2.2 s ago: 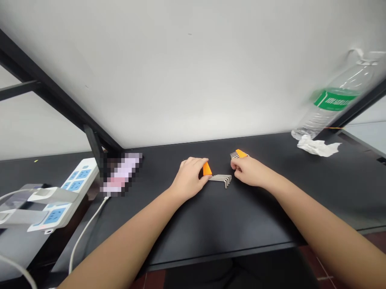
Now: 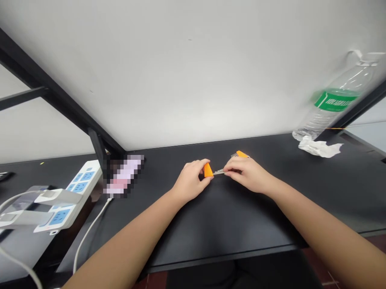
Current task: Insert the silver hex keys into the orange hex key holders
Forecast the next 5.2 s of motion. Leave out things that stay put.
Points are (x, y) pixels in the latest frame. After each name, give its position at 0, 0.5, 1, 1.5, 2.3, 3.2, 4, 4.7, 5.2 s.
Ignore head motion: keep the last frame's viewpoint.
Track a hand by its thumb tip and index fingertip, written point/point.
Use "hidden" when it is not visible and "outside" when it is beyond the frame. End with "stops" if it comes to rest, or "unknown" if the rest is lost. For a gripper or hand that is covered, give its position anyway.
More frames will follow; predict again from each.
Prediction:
silver hex key: hidden hidden (224, 176) (221, 171) (220, 173) (220, 168) (221, 178) hidden hidden
left hand: (210, 176)/(211, 163) (209, 177)/(212, 163) (212, 177)/(213, 162) (211, 177)/(212, 162) (212, 179)/(213, 165) (212, 176)/(210, 161) (219, 183)/(218, 166) (208, 177)/(211, 162) (207, 177)/(210, 163)
right hand: (228, 172)/(226, 176) (233, 174)/(233, 177) (236, 177)/(235, 179) (230, 174)/(231, 177) (229, 170)/(230, 175) (224, 167)/(224, 175) (223, 179)/(223, 181) (230, 170)/(232, 173) (233, 177)/(232, 179)

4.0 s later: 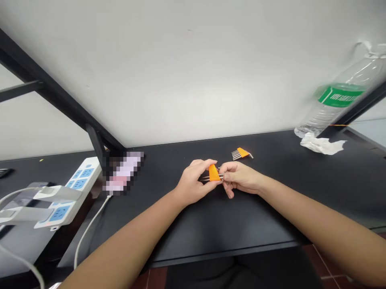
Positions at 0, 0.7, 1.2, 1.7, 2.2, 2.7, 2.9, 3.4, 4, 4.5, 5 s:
orange hex key holder: (213, 173) (206, 167) (204, 167) (208, 172) (210, 172) (210, 171) (210, 171) (211, 173) (214, 175) (211, 172) (211, 172)
left hand: (218, 180)/(217, 164) (208, 174)/(210, 160) (206, 174)/(209, 161) (212, 179)/(213, 164) (212, 179)/(214, 165) (213, 178)/(215, 164) (214, 178)/(215, 164) (216, 180)/(216, 165) (217, 183)/(220, 168) (214, 179)/(216, 164) (214, 179)/(216, 164)
right hand: (222, 176)/(222, 179) (230, 167)/(231, 170) (233, 174)/(232, 177) (226, 172)/(221, 175) (234, 167)/(232, 170) (233, 174)/(233, 177) (228, 171)/(228, 175) (226, 172)/(220, 176) (224, 171)/(225, 174) (239, 167)/(239, 171) (235, 173)/(235, 174)

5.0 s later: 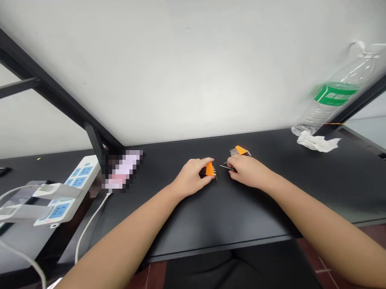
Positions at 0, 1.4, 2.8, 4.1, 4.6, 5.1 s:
orange hex key holder: (209, 169) (213, 174) (212, 171) (213, 175) (215, 178) (212, 170)
silver hex key: (225, 167) (218, 172) hidden hidden hidden hidden
silver hex key: hidden hidden (227, 163) (219, 171) hidden hidden
left hand: (212, 176)/(215, 161) (215, 181)/(217, 167) (215, 179)/(216, 163) (217, 183)/(217, 169) (218, 185)/(220, 170) (214, 179)/(215, 163)
right hand: (233, 170)/(233, 171) (224, 172)/(221, 177) (235, 163)/(235, 167) (225, 171)/(222, 176) (222, 169)/(227, 169) (240, 172)/(241, 173)

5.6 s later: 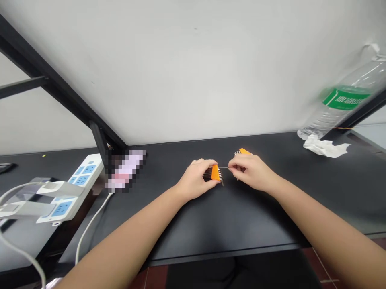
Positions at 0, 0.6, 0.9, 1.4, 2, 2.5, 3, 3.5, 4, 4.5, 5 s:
orange hex key holder: (215, 173) (220, 179) (219, 177) (207, 165) (199, 153) stops
orange hex key holder: (244, 151) (244, 151) (244, 151) (243, 156) (215, 172) (212, 168) (217, 169) (211, 167) (216, 170) (211, 166) (213, 167)
silver hex key: hidden hidden hidden hidden hidden hidden (223, 169) (235, 166) (232, 169) (228, 172) (228, 172)
left hand: (218, 180)/(218, 166) (224, 188)/(226, 173) (221, 184)/(224, 169) (211, 171)/(210, 158) (217, 178)/(213, 171) (215, 174)/(212, 164) (219, 176)/(217, 167) (213, 173)/(211, 168) (218, 176)/(216, 165) (214, 173)/(210, 166) (216, 175)/(214, 166)
right hand: (234, 167)/(234, 172) (224, 174)/(228, 173) (229, 164)/(234, 167) (252, 161)/(250, 160) (225, 175)/(226, 177) (233, 173)/(234, 173) (226, 173)/(225, 172) (246, 166)/(244, 167) (230, 170)/(229, 168) (243, 167)/(243, 170) (236, 172)/(233, 172)

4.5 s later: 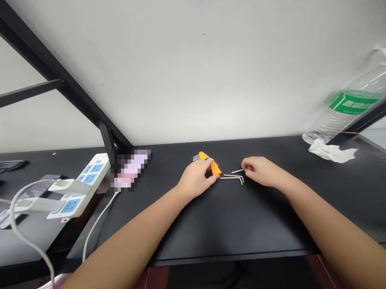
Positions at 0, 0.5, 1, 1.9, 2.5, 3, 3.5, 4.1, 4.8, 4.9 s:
orange hex key holder: (215, 169) (218, 170) (219, 172) (223, 174) (218, 170) (224, 177) (218, 170) (223, 173) (218, 169) (217, 170)
left hand: (218, 176)/(214, 169) (220, 178)/(218, 168) (221, 180)/(219, 170) (225, 182)/(223, 173) (218, 178)/(217, 170) (226, 184)/(223, 176) (219, 178)/(218, 169) (225, 183)/(223, 170) (219, 176)/(217, 165) (219, 176)/(217, 165)
right hand: (247, 170)/(247, 173) (240, 175)/(237, 176) (237, 172)/(232, 169) (232, 172)/(231, 172) (246, 170)/(243, 172) (230, 173)/(228, 174) (246, 169)/(242, 170) (233, 170)/(228, 170) (246, 172)/(243, 174) (243, 174)/(240, 176)

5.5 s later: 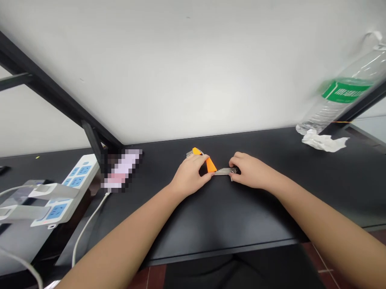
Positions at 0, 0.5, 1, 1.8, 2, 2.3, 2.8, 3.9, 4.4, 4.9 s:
silver hex key: (223, 174) (222, 173) (220, 166) (217, 178) hidden hidden hidden hidden hidden hidden
silver hex key: hidden hidden hidden hidden hidden hidden hidden (228, 169) (220, 171) (221, 168)
left hand: (212, 173)/(210, 161) (211, 174)/(209, 159) (211, 173)/(210, 161) (214, 180)/(214, 172) (213, 178)/(215, 166) (211, 175)/(212, 159) (211, 174)/(212, 158) (214, 176)/(213, 160) stops
right hand: (232, 175)/(233, 173) (235, 172)/(235, 177) (234, 166)/(231, 169) (222, 178)/(219, 181) (226, 174)/(223, 176) (236, 170)/(235, 174) (232, 167)/(231, 170) (238, 169)/(238, 173) (230, 170)/(228, 175) (231, 170)/(227, 173)

